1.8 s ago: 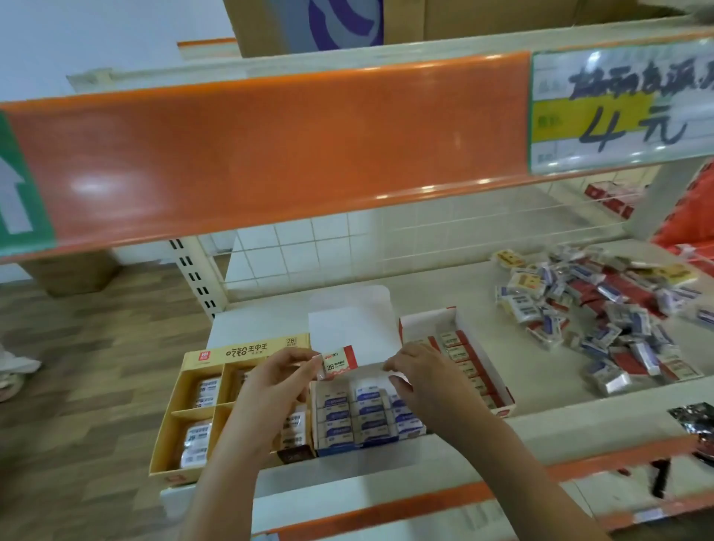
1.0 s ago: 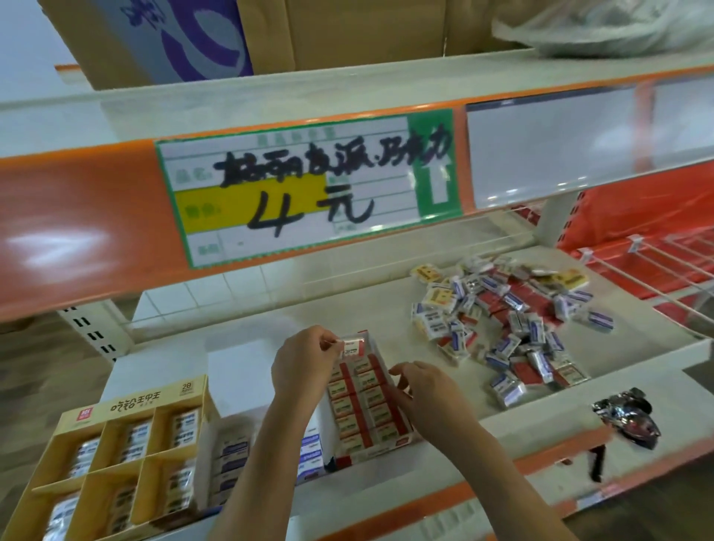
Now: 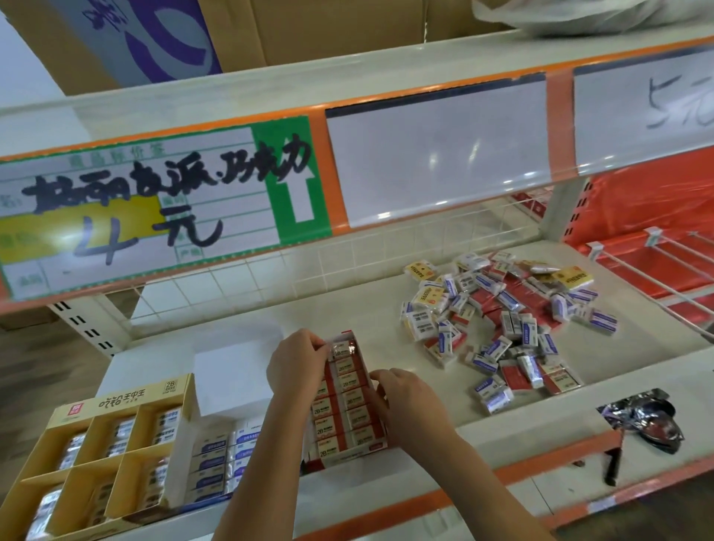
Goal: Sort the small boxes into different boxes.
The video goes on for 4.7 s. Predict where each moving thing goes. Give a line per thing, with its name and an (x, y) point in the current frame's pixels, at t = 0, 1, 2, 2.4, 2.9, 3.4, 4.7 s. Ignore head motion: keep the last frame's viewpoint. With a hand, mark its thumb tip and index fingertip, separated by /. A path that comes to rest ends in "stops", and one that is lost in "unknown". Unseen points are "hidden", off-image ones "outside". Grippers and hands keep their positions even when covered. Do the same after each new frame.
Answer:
left hand: (325, 337)/(319, 342) (330, 335)/(323, 337) (339, 344)/(329, 336) (334, 349)/(323, 339) (336, 346)/(333, 334) (336, 348)/(342, 344) (376, 321)/(375, 319)
right hand: (363, 375)/(365, 368) (364, 373)/(365, 366) (364, 374)/(365, 367) (366, 374)/(365, 366) (363, 375)/(365, 370) (365, 375)/(366, 371) (434, 349)/(432, 340)

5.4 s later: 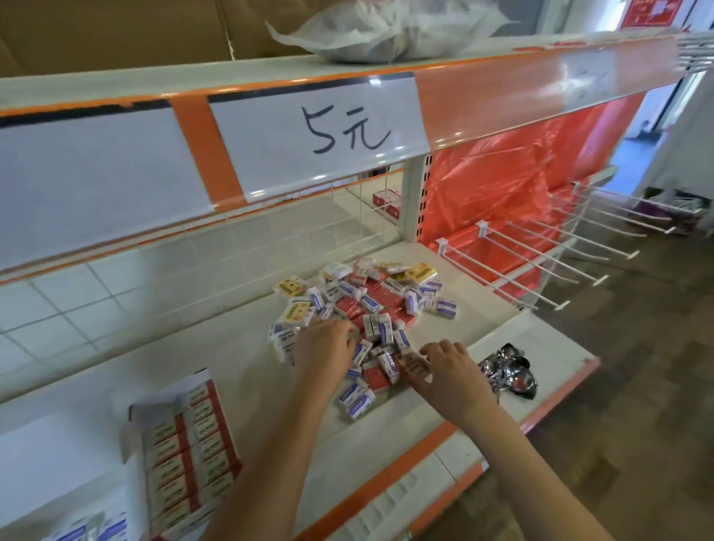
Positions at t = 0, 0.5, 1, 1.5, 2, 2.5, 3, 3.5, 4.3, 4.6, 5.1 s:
red and white small box: (415, 365) (411, 366) (428, 353) (429, 349) (416, 380) (416, 389) (412, 400) (377, 408) (278, 423) (234, 409) (160, 406)
red and white small box: hidden (353, 325) (352, 323) (368, 344) (377, 383) (387, 395) (373, 392) (340, 426) (227, 450) (170, 471) (129, 503)
left hand: (354, 329)/(354, 319) (354, 322)/(348, 309) (355, 323)/(348, 310) (366, 356)/(361, 332) (372, 395)/(370, 368) (368, 379)/(377, 393) (372, 391)/(371, 389) (341, 421)/(344, 404) (229, 441)/(236, 430) (175, 458)/(183, 441) (130, 493)/(140, 476)
right hand: (406, 368)/(419, 348) (395, 367)/(423, 353) (410, 349)/(433, 341) (409, 358)/(417, 335) (405, 399)/(403, 355) (412, 390)/(398, 359) (410, 402)/(396, 362) (379, 412)/(374, 408) (273, 443)/(253, 421) (220, 425)/(218, 396) (151, 412)/(156, 390)

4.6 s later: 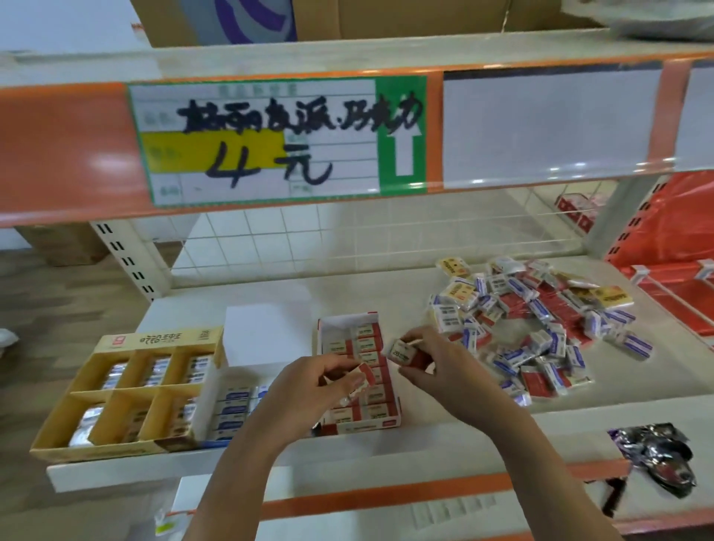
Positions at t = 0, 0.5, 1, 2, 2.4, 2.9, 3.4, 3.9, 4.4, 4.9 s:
red and white small box: (407, 355) (341, 328) (337, 329) (345, 331) (349, 331) (366, 327) stops
red and white small box: (359, 380) (325, 389) (308, 387) (313, 392) (319, 393) (330, 337) (358, 327) (353, 333) (354, 328) hidden
left hand: (367, 372)/(370, 362) (329, 382)/(336, 374) (314, 375)/(322, 365) (321, 383)/(325, 376) (324, 383)/(333, 374) (337, 330)/(340, 319) (362, 315)/(357, 312) (364, 328)/(351, 323) (365, 324)/(357, 318) (365, 320)/(358, 318)
right hand: (397, 362)/(398, 338) (338, 330)/(341, 314) (339, 326)/(335, 311) (345, 321)/(345, 320) (345, 329)/(344, 327) (373, 318)/(373, 309) (378, 344)/(384, 337) (380, 344)/(383, 338) (383, 345)/(383, 341) (384, 346)/(383, 345)

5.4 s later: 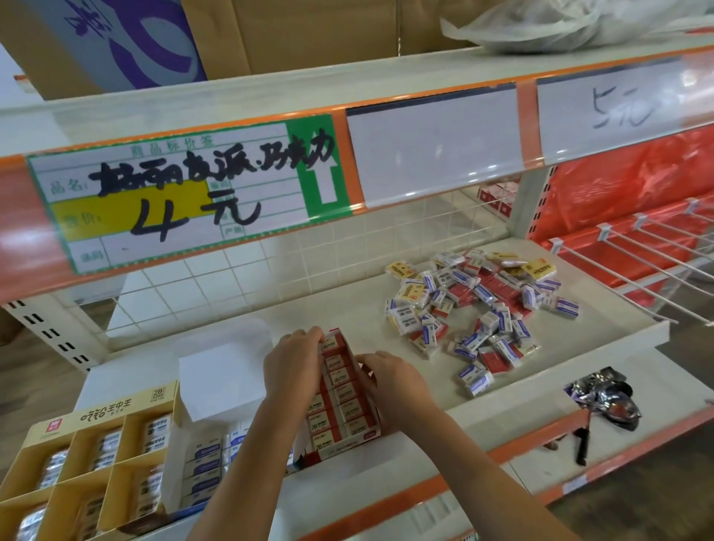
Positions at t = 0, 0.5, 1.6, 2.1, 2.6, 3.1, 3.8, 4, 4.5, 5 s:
red and white small box: hidden (420, 344) (424, 349) (445, 357) (472, 364) (478, 360) (471, 359) (453, 361) (329, 388) (215, 431)
blue and white small box: (480, 383) (480, 383) (481, 377) (486, 375) (492, 379) (507, 370) (508, 370) (490, 368) (385, 375) (274, 413)
left hand: (331, 339)/(324, 328) (373, 332)/(367, 315) (442, 351)/(412, 327) (466, 370)/(442, 345) (490, 376)/(471, 346) (491, 374)/(473, 343) (461, 363)/(470, 348) (443, 366)/(450, 347) (319, 390)/(323, 375) (196, 434)/(204, 421)
right hand: (352, 359)/(350, 352) (454, 380)/(464, 355) (471, 368)/(474, 360) (483, 375)/(486, 371) (487, 391)/(491, 378) (508, 387)/(507, 364) (515, 376)/(502, 359) (499, 368)/(487, 355) (397, 378)/(388, 367) (280, 407)/(278, 400)

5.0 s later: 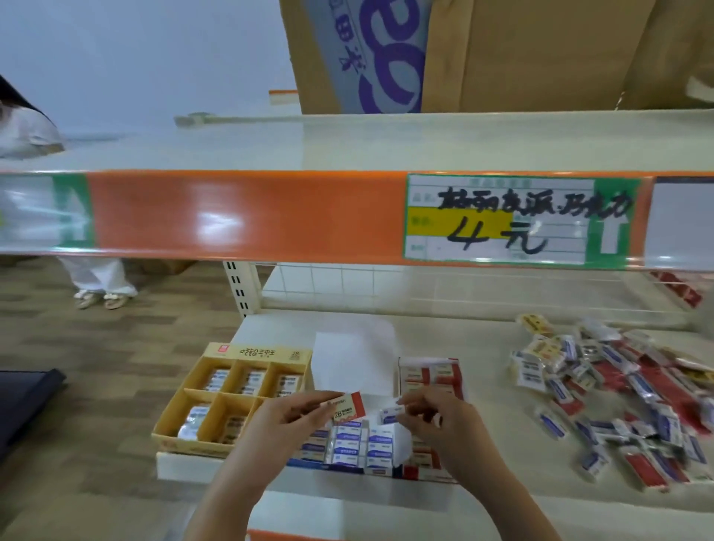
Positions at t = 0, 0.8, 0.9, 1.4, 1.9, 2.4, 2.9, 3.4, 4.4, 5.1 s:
red and white small box: (347, 406) (334, 398) (337, 399) (335, 395) (337, 396) (379, 378) (414, 366) (416, 368) (420, 371) (414, 370)
blue and white small box: (393, 414) (369, 414) (370, 415) (374, 420) (377, 423) (380, 423) (380, 423) hidden hidden hidden
left hand: (332, 401)/(343, 394) (316, 384)/(327, 377) (318, 384)/(330, 377) (316, 382)/(327, 375) (318, 386)/(331, 379) (368, 364)/(374, 360) (415, 350)/(412, 347) (421, 362)/(414, 344) (432, 367)/(427, 353) (461, 357)/(451, 353)
right hand: (397, 410)/(398, 403) (366, 403)/(373, 391) (365, 405)/(372, 392) (372, 410)/(372, 394) (370, 405)/(372, 401) (415, 389)/(412, 375) (472, 384)/(469, 366) (462, 384)/(461, 368) (459, 387)/(457, 373) (480, 380)/(478, 367)

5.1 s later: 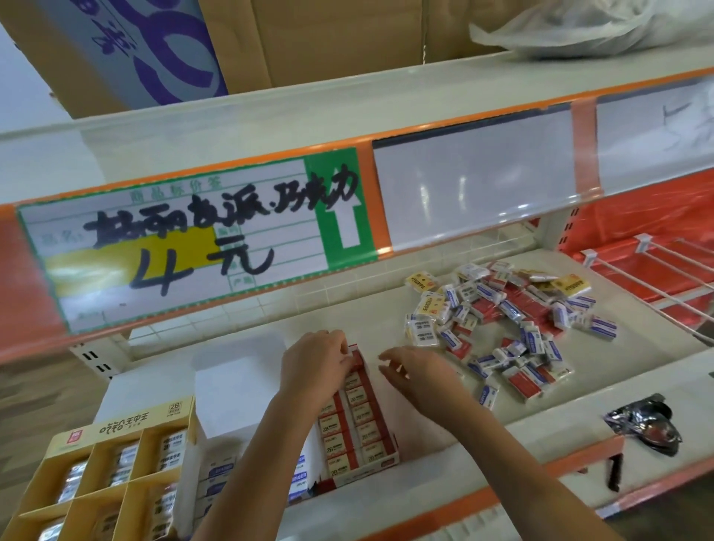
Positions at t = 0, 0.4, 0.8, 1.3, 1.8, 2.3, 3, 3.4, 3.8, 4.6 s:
red and white small box: hidden hidden hidden (544, 312) (545, 321) (552, 311) (535, 365) (515, 392) (504, 401) (506, 408)
blue and white small box: (560, 316) (560, 316) (560, 316) (564, 310) (563, 313) (587, 324) (574, 374) (557, 397) (554, 420) (559, 417)
left hand: (356, 343)/(347, 342) (444, 316)/(433, 308) (518, 305)/(508, 300) (548, 302)/(537, 292) (537, 308)/(529, 292) (567, 312)/(551, 293) (568, 377)/(546, 358) (528, 378)/(519, 376) (498, 383)/(495, 382) (506, 405)/(499, 398)
right hand: (378, 360)/(375, 346) (497, 321)/(489, 314) (574, 335)/(571, 325) (557, 313)/(565, 319) (558, 312)/(566, 316) (588, 331)/(588, 322) (573, 391)/(566, 365) (559, 412)/(553, 387) (558, 431)/(548, 409) (565, 428)/(553, 404)

